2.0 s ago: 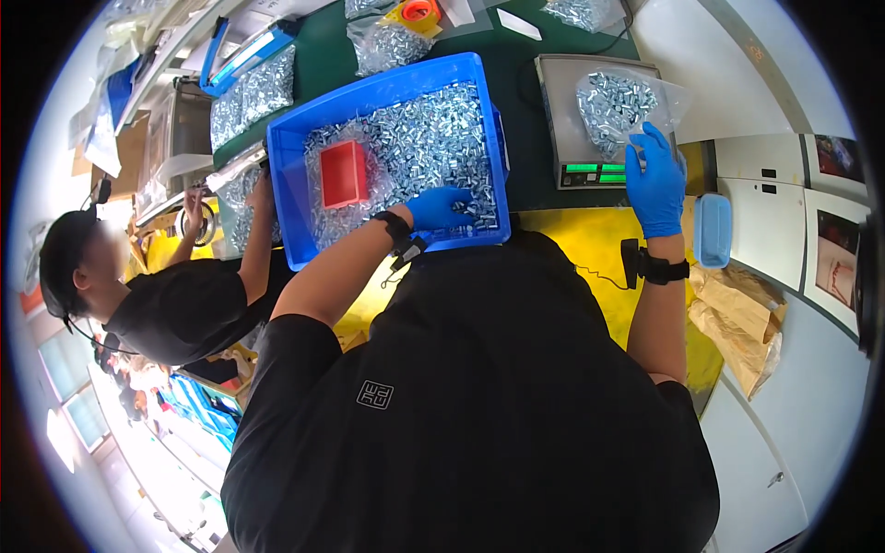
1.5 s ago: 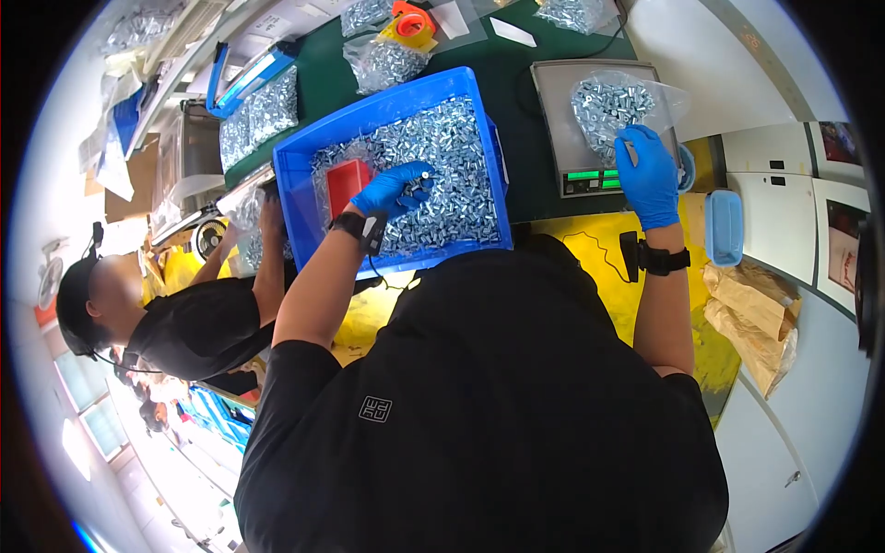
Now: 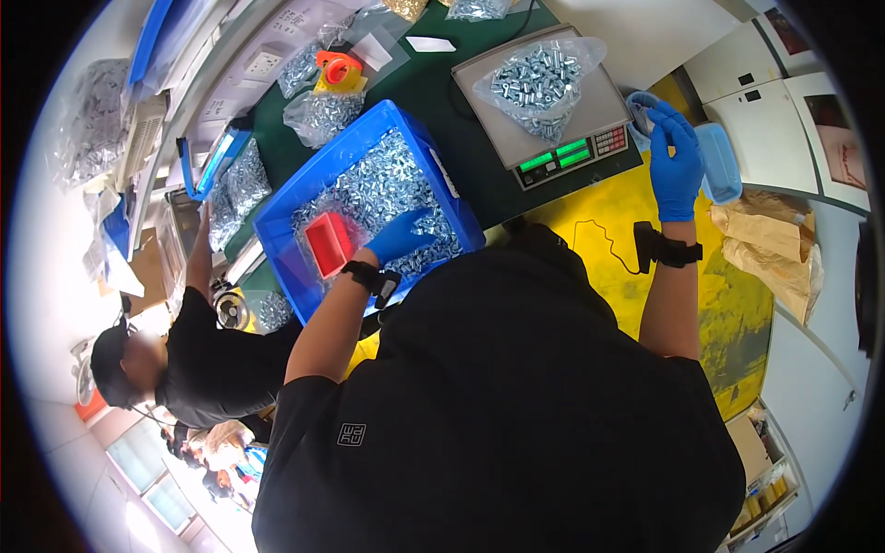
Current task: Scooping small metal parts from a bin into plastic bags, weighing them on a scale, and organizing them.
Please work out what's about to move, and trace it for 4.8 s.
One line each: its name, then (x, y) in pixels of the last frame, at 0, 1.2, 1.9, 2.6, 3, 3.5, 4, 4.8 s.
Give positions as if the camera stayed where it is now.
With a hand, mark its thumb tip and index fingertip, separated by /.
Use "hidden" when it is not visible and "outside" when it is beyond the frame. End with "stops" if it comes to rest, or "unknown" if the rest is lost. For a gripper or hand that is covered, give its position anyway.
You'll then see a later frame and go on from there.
clear bag of metal parts: (536, 83) (490, 57) (241, 158) (275, 166) stops
empty clear plastic bag: hidden hidden hidden (126, 67) (156, 8) (126, 70) outside outside
left hand: (431, 234)/(428, 211) (379, 280)/(377, 275) (374, 275)/(372, 281) (379, 278)/(377, 283) (383, 273)/(381, 278) (381, 276)/(381, 275) (343, 260)/(327, 259) (334, 276)/(341, 274)
right hand: (658, 124)/(654, 111) outside/(529, 11) (235, 135)/(251, 125) (186, 93)/(185, 92) outside unknown

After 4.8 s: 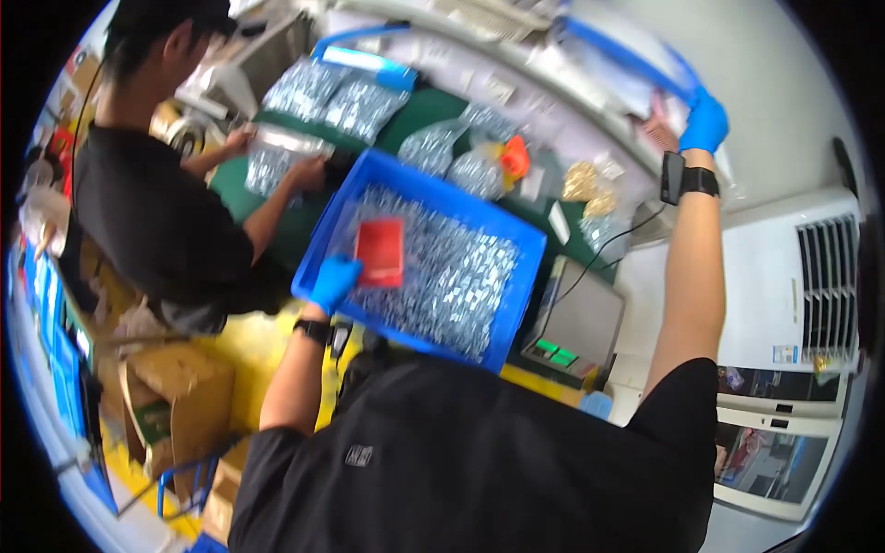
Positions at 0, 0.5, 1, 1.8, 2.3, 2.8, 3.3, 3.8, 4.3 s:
red plastic scoop: (379, 252) (328, 247) (348, 249) (368, 260) (368, 260) (368, 260) (370, 263) (399, 252) (370, 245)
clear plastic bag: (380, 256) (378, 247) (416, 253) (488, 262) (482, 270) (463, 268) (498, 270) (503, 272) (515, 263)
left hand: (357, 264)/(355, 267) (309, 274)/(312, 276) (325, 270)/(320, 273) (439, 249)/(443, 255) (433, 250)/(432, 251) (432, 270)/(429, 272) (362, 259)/(350, 253) (384, 254)/(367, 234) (352, 264)/(349, 241)
right hand: (689, 85)/(682, 86) (409, 286)/(404, 261) (461, 245)/(463, 242) (553, 271)/(537, 260) (521, 303)/(518, 303) (473, 293)/(488, 299) (522, 291)/(517, 277) (526, 289)/(521, 277) (526, 286)/(523, 274)

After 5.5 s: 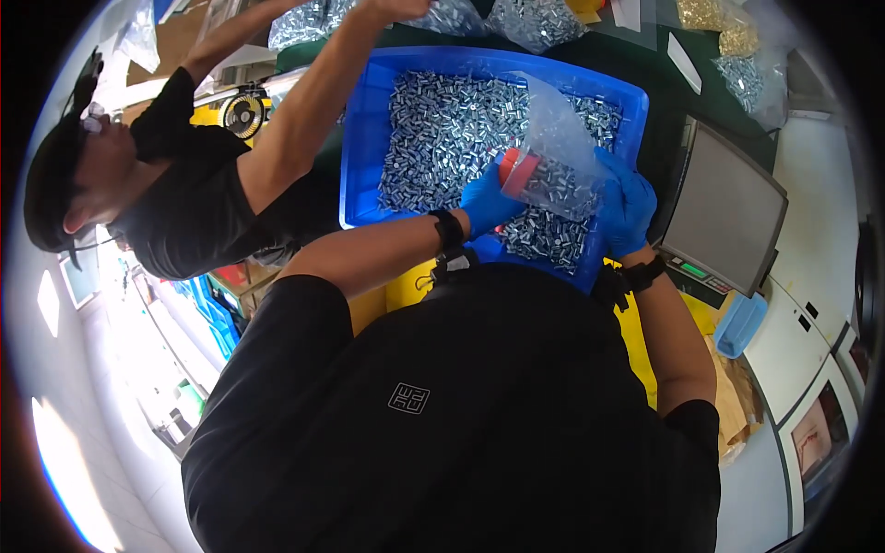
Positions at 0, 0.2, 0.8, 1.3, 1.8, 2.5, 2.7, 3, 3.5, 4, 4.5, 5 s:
red plastic scoop: (519, 176) (511, 175) (514, 176) (404, 175) (446, 185) (522, 160) (539, 135) (465, 143) (406, 163) (441, 141) (428, 133) (455, 140)
clear plastic bag: (564, 145) (561, 144) (578, 145) (493, 105) (518, 134) (561, 158) (556, 163) (532, 143) (532, 140) (533, 139) (550, 135) (546, 142)
left hand: (525, 205)/(505, 164) (523, 204)/(509, 167) (501, 174)/(536, 170) (387, 179)/(424, 155) (453, 150)/(468, 151) (564, 141)/(544, 115) (552, 158)/(534, 110) (471, 150)/(448, 107) (413, 159)/(390, 145) (449, 148)/(431, 121) (513, 108)/(514, 99) (472, 128)/(450, 108)
right hand: (612, 180)/(602, 155) (615, 172)/(608, 149) (626, 155)/(620, 132) (518, 124)/(510, 103) (491, 159)/(479, 142) (589, 143)/(579, 128) (594, 148)/(594, 126) (547, 168)/(548, 129) (558, 182)/(553, 176) (534, 191)/(530, 169) (554, 178)/(558, 169) (561, 185)/(576, 184)

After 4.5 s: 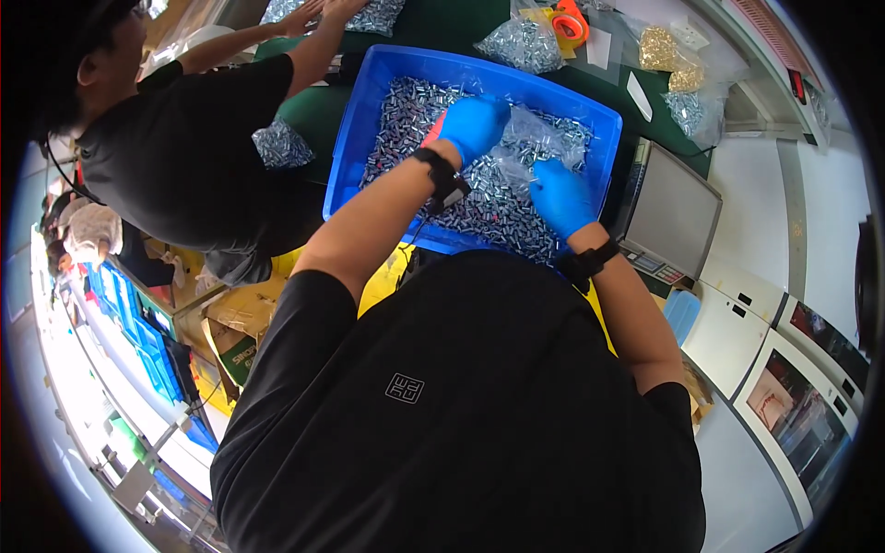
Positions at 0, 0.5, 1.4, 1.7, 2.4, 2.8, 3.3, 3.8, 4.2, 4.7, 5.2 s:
red plastic scoop: (437, 130) (447, 144) (452, 126) (413, 95) (434, 105) (459, 135) (474, 175) (488, 198) (465, 182) (474, 172) (502, 154)
clear plastic bag: (536, 147) (543, 148) (555, 144) (554, 145) (553, 146) (557, 143) (556, 143) (550, 148) (547, 147) (545, 143) (536, 151)
left hand: (507, 121)/(506, 113) (460, 137)/(438, 117) (449, 150)/(438, 118) (419, 116)/(403, 95) (438, 131)/(422, 103) (455, 163)/(446, 132) (474, 203)/(467, 160) (485, 202)/(490, 197) (446, 178)/(476, 177) (453, 161)/(476, 160) (519, 132)/(514, 140)
right hand: (537, 183)/(541, 175) (553, 185)/(565, 185) (589, 161)/(597, 168) (586, 162)/(595, 172) (588, 163)/(596, 170) (591, 158)/(599, 170) (584, 163)/(593, 174) (580, 167)/(585, 169) (561, 176)/(565, 173) (544, 187)/(551, 193) (541, 194)/(546, 195)

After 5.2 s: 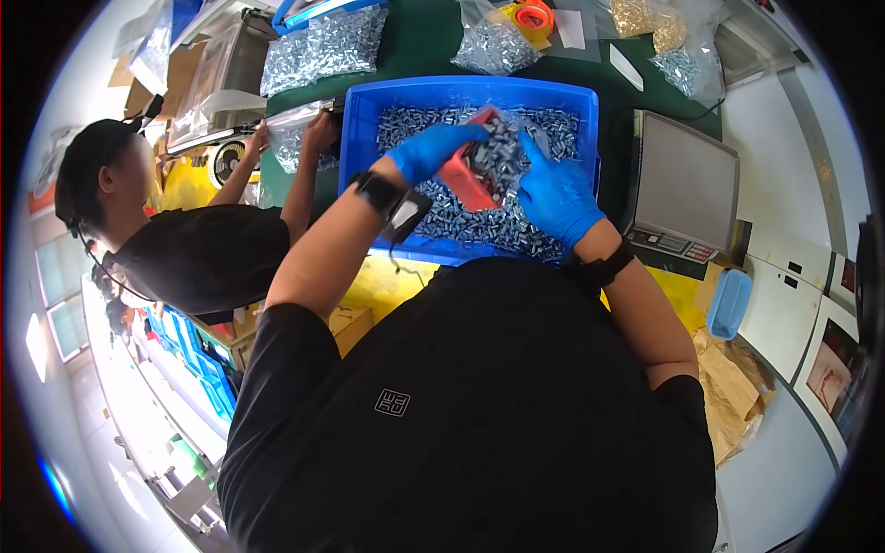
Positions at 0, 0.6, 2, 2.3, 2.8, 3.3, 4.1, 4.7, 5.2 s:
red plastic scoop: (480, 160) (509, 122) (505, 170) (504, 201) (460, 184) (455, 143) (440, 111) (434, 194) (444, 185)
clear plastic bag: (514, 149) (525, 139) (545, 125) (530, 126) (529, 134) (528, 144) (518, 137) (542, 140) (698, 168)
left hand: (487, 135)/(490, 144) (486, 149)/(490, 104) (509, 201)/(510, 169) (506, 218)/(517, 200) (456, 179)/(477, 181) (456, 124)/(466, 131) (459, 151)/(422, 112) (444, 196)/(419, 172) (436, 177)/(433, 169)
right hand: (529, 191)/(535, 190) (517, 179)/(524, 182) (577, 111)/(604, 130) (558, 139)/(579, 154) (555, 177)/(568, 181) (535, 184)/(543, 187) (535, 173)/(548, 179) (571, 128)/(580, 136) (751, 150)/(755, 183)

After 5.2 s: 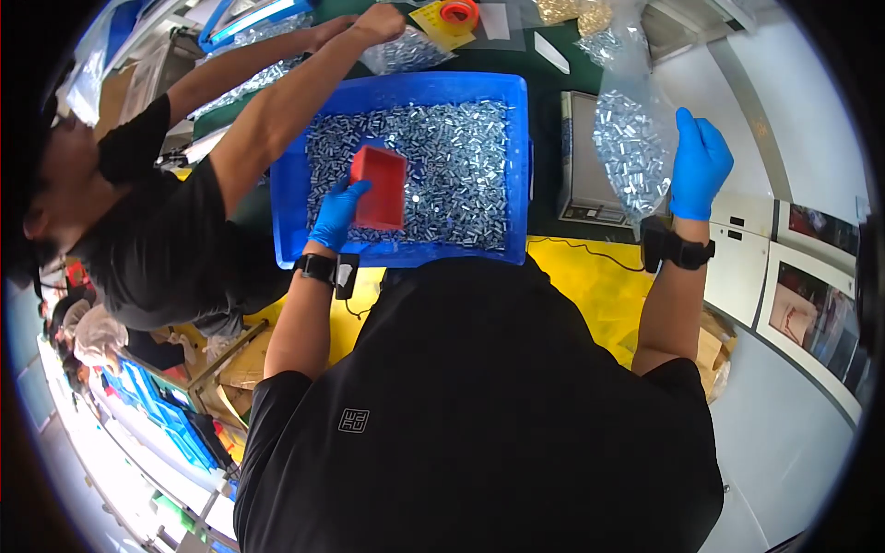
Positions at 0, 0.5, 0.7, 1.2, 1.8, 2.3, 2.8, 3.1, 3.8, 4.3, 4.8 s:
red plastic scoop: (378, 188) (363, 175) (375, 173) (375, 173) (375, 173) hidden hidden hidden hidden hidden hidden
clear plastic bag: (632, 138) (641, 160) (646, 161) (649, 165) (649, 165) (648, 159) (656, 172) (657, 169) (655, 176) stops
handful of small metal parts: hidden hidden hidden hidden (419, 189) (564, 159) (620, 144) (637, 135) (648, 147) stops
left hand: (368, 182)/(364, 175) (351, 180)/(335, 163) (433, 176)/(431, 152) (468, 225)/(465, 194) (439, 179)/(439, 183) (587, 140)/(583, 152) (612, 148)/(614, 147) (639, 138)/(636, 141) (662, 142)/(664, 151) (665, 140)/(666, 152) (656, 152)/(668, 158)
right hand: (684, 115)/(691, 145) (644, 186)/(650, 196) (632, 197)/(638, 196) (697, 212)/(702, 203) (672, 210)/(678, 197) (633, 205)/(637, 189) (627, 213)/(634, 194) (636, 207)/(641, 190) (703, 253)/(707, 243) (697, 248)/(702, 237) (690, 257)/(695, 248)

